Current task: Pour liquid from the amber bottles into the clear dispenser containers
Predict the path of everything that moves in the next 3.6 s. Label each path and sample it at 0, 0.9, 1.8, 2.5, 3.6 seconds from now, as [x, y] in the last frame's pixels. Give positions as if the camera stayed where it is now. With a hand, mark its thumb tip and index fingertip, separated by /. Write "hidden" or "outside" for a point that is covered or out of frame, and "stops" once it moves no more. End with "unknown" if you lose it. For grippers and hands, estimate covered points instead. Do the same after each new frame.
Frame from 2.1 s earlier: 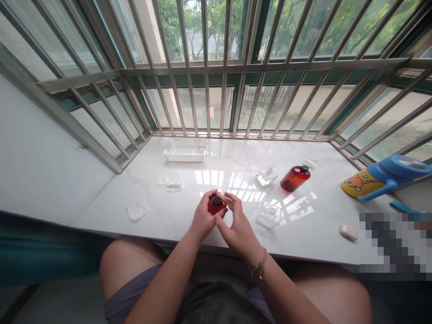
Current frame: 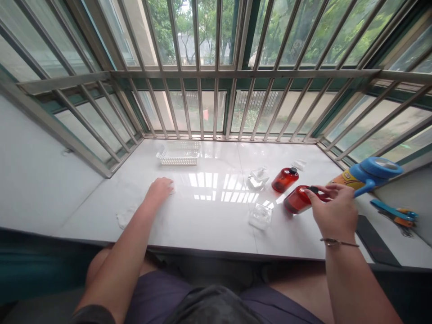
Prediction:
clear square dispenser container: [261, 217] [261, 217] [242, 220] [229, 221] [232, 222]
white dispenser pump: [169, 187] [268, 200] [245, 213] [232, 217] [231, 217]
left hand: [172, 188]/[173, 184] [269, 209]/[266, 193] [247, 230]/[243, 203] [234, 229]/[228, 203] [230, 227]/[229, 203]
right hand: [307, 189]/[327, 187] [311, 197]/[334, 191] [250, 225]/[258, 206] [242, 231]/[248, 212] [232, 221]/[245, 205]

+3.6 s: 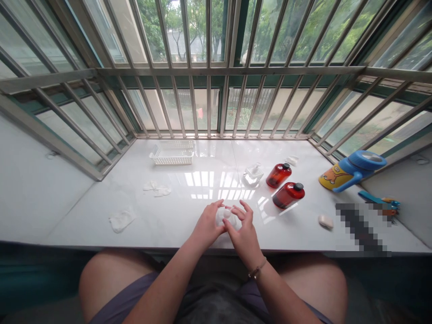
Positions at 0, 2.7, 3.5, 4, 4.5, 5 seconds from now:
amber bottle: [288, 195] [288, 195] [288, 195] [288, 195] [289, 194] [271, 168]
amber bottle: [278, 176] [272, 178] [214, 191] stops
clear square dispenser container: [227, 220] [263, 199] [263, 199] [254, 190] [242, 176] [242, 176]
white dispenser pump: [227, 214] [264, 196] [259, 188] [256, 183] [244, 169] [244, 169]
black bottle cap: [298, 186] [298, 186] [298, 186] [298, 186] [298, 186] [278, 159]
left hand: [226, 225]/[225, 201] [227, 292]/[226, 292] [216, 232]/[216, 238] [230, 248]/[231, 252] [195, 210]/[193, 209] [195, 200]/[186, 188]
right hand: [228, 219]/[240, 202] [268, 162]/[273, 159] [226, 195]/[226, 180] [250, 199]/[251, 185] [276, 200]/[284, 189] [262, 182]/[264, 176]

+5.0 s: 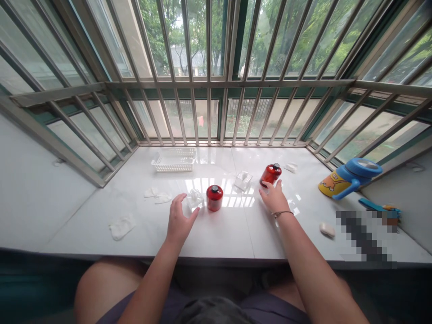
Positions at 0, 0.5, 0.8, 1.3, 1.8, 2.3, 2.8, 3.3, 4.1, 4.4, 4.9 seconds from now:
amber bottle: [215, 198] [215, 198] [215, 198] [213, 198] [241, 216] [241, 222] stops
clear square dispenser container: [195, 201] [195, 202] [194, 204] [195, 210] stops
white dispenser pump: [194, 194] [194, 196] [192, 198] [194, 203] [193, 202] [194, 201] [194, 201] [191, 199] [191, 197] [174, 193] [164, 196]
black bottle cap: [215, 189] [215, 189] [215, 189] [213, 191] [244, 209] [244, 213] stops
left hand: [196, 207]/[187, 195] [200, 202]/[197, 193] [195, 203]/[196, 195] [195, 207]/[198, 199] [196, 206]/[196, 202] [198, 208]/[193, 200] [198, 207]/[193, 200] [196, 202]/[194, 199] [194, 201]/[193, 196] [176, 197]/[176, 189] [159, 199]/[164, 193]
right hand: [262, 190]/[264, 183] [244, 192]/[241, 184] [249, 191]/[247, 186] [206, 204]/[213, 186] [232, 219]/[244, 204] [234, 228]/[250, 210] stops

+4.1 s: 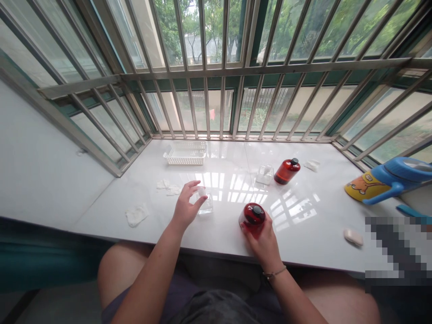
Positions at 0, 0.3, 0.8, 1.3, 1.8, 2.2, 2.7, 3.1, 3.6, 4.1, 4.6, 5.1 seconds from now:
white dispenser pump: [202, 191] [185, 186] [174, 188] stops
black bottle cap: [257, 211] [257, 211] [257, 211] [257, 210] [250, 216] [249, 215] [249, 214] [250, 214] [250, 214] [221, 207] [178, 213] [177, 212]
left hand: [205, 196]/[204, 190] [186, 190]/[187, 182] [170, 190]/[175, 185] [198, 203]/[197, 190] [248, 224]/[254, 207] [251, 224]/[249, 212] [250, 228]/[248, 207] [250, 223]/[248, 210] [247, 224]/[248, 203] [221, 211]/[217, 206] [179, 208]/[177, 211] [208, 210]/[200, 192]
right hand: [244, 226]/[261, 209] [244, 226]/[261, 209] [244, 226]/[261, 209] [243, 226]/[261, 209] [241, 231]/[250, 212] [240, 232]/[250, 211] [240, 231]/[250, 211] [240, 231]/[249, 211] [240, 231]/[250, 211] [239, 231]/[250, 211] [239, 231]/[250, 212] [238, 230]/[252, 208]

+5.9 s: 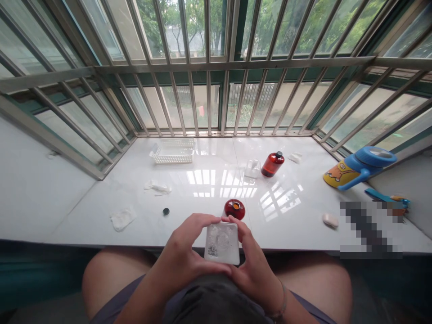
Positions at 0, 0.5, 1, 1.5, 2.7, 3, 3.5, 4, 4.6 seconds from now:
amber bottle: [234, 211] [234, 211] [229, 212] [219, 217] [215, 228] stops
clear square dispenser container: [222, 243] [260, 242] [273, 231] [262, 227] [243, 228] stops
left hand: [229, 272]/[220, 220] [222, 229]/[224, 194] [241, 228]/[238, 201] [222, 231]/[217, 202] [222, 248]/[222, 214] stops
right hand: [218, 263]/[231, 220] [250, 263]/[258, 223] [259, 241]/[273, 218] [253, 239]/[265, 216] [242, 239]/[244, 215] [243, 239]/[243, 214] [247, 238]/[241, 212] [251, 238]/[238, 212] [251, 238]/[237, 211]

